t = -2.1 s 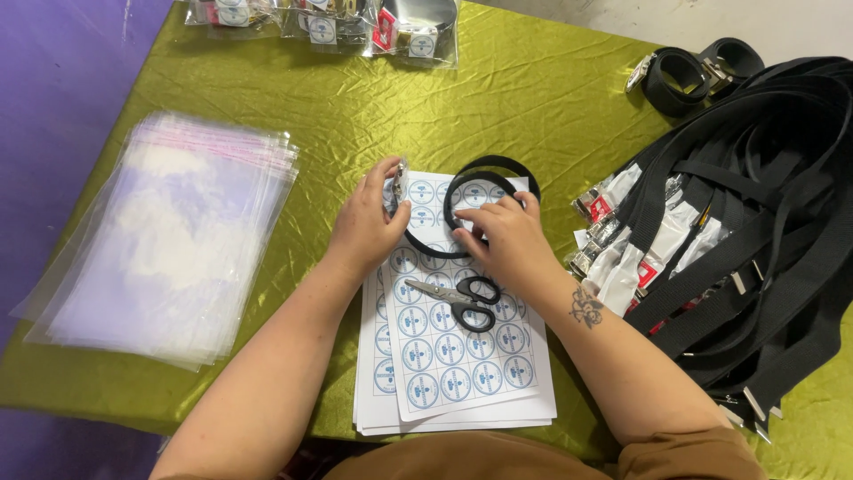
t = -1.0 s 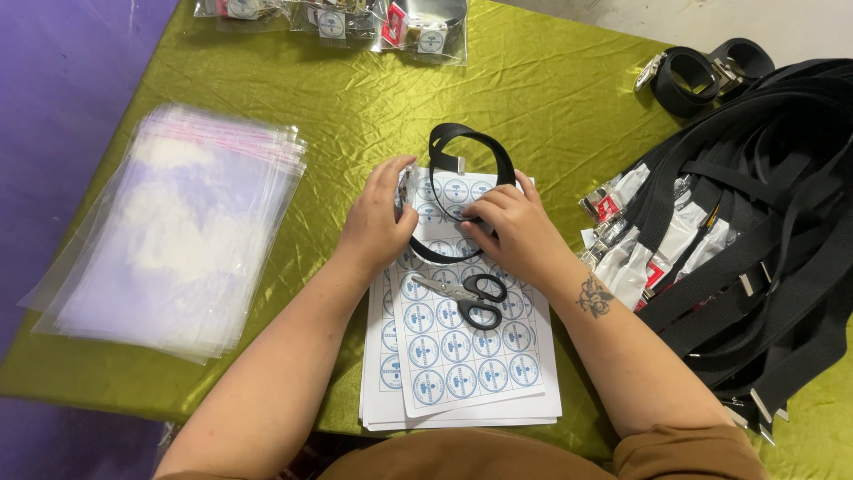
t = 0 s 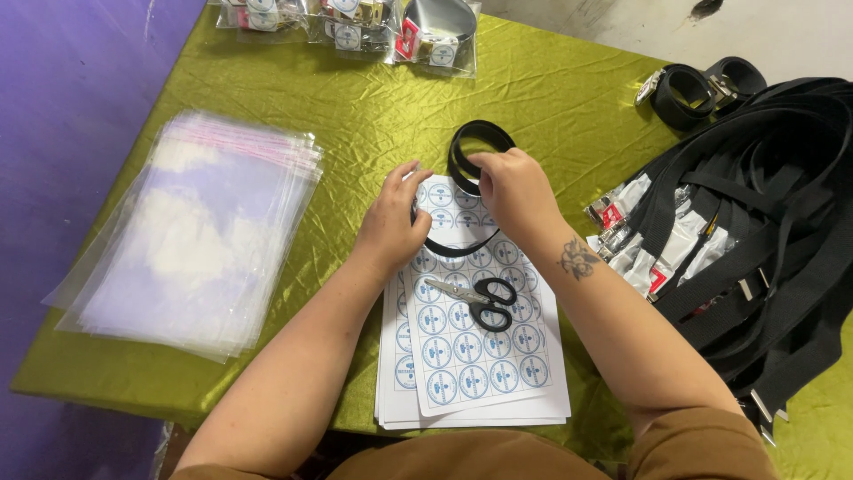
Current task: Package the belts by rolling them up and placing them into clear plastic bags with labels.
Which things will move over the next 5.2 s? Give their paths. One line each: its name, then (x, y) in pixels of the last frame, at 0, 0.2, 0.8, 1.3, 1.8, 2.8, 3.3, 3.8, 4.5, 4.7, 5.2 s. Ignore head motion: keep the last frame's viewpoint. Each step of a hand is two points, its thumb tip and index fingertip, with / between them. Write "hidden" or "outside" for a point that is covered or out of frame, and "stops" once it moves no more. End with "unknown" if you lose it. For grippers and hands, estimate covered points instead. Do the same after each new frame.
black belt with silver buckle: (472, 180) (471, 188) (459, 202) (463, 218) (455, 220) (461, 225) (446, 219) (453, 229) (455, 218) (457, 215) (462, 198)
left hand: (419, 213)/(431, 173) (421, 213)/(432, 173) (408, 211)/(417, 171) (411, 214)/(422, 174) (395, 205)/(406, 164) (398, 207)/(412, 176) (405, 208)/(419, 180) (408, 221)/(437, 207) (418, 212)/(434, 192) (420, 214)/(439, 194) (428, 228)/(441, 209)
right hand: (485, 176)/(474, 164) (480, 201)/(476, 190) (488, 229)/(478, 218) (478, 246)/(471, 244) (469, 257)/(458, 249) (485, 261)/(478, 252) (454, 261)/(451, 250) (484, 264)/(478, 252) (481, 240)/(475, 242) (488, 223)/(485, 235) (467, 226)/(463, 204)

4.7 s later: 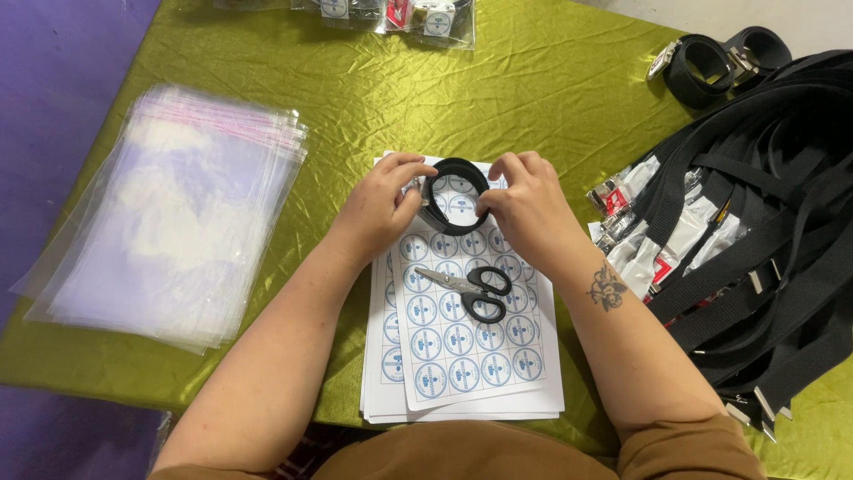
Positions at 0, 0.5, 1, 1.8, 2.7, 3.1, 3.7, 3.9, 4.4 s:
black belt with silver buckle: (454, 197) (460, 179) (456, 172) (453, 163) (470, 146) (477, 151) (476, 154) (476, 155) (455, 154)
clear plastic bag: hidden hidden hidden (166, 216) (281, 86) (414, 102) (412, 104) (411, 98) (403, 73)
left hand: (416, 196)/(436, 176) (424, 211)/(438, 191) (428, 210)/(443, 179) (298, 137)/(239, 108) (357, 140)/(362, 143) (409, 175)/(419, 165) (385, 164)/(398, 165) (392, 164)/(399, 144) (370, 141)/(376, 105)
right hand: (487, 206)/(484, 218) (465, 209)/(461, 186) (469, 200)/(464, 194) (459, 204)/(459, 184) (468, 188)/(473, 168) (472, 191)/(480, 172) (484, 192)/(481, 175) (483, 188)/(483, 177) (473, 182)/(470, 175)

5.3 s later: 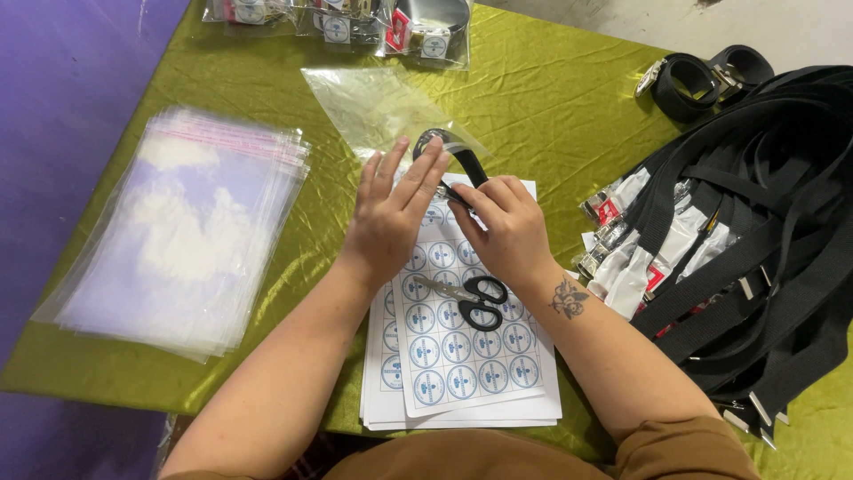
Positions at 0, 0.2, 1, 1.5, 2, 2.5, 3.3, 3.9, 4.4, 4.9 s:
black belt with silver buckle: (450, 165) (444, 162) (422, 181) (436, 167) (435, 170) (425, 185) (425, 174) stops
clear plastic bag: (384, 120) (400, 132) (388, 158) (444, 188) (463, 213) (448, 215) (446, 213) (443, 208) stops
left hand: (411, 194)/(449, 158) (449, 220)/(481, 184) (398, 178)/(383, 148) (399, 180)/(435, 166) (424, 190)/(443, 173) (358, 168)/(425, 154) (362, 170)/(420, 154) (360, 166)/(418, 153) (367, 170)/(417, 153) (373, 174)/(418, 150)
right hand: (454, 199)/(456, 189) (453, 199)/(456, 191) (436, 214)/(434, 202) (448, 208)/(446, 194) (437, 211)/(433, 193) (422, 230)/(438, 208) (430, 227)/(420, 213) (429, 229)/(423, 203) (422, 236)/(417, 203) (423, 232)/(427, 198)

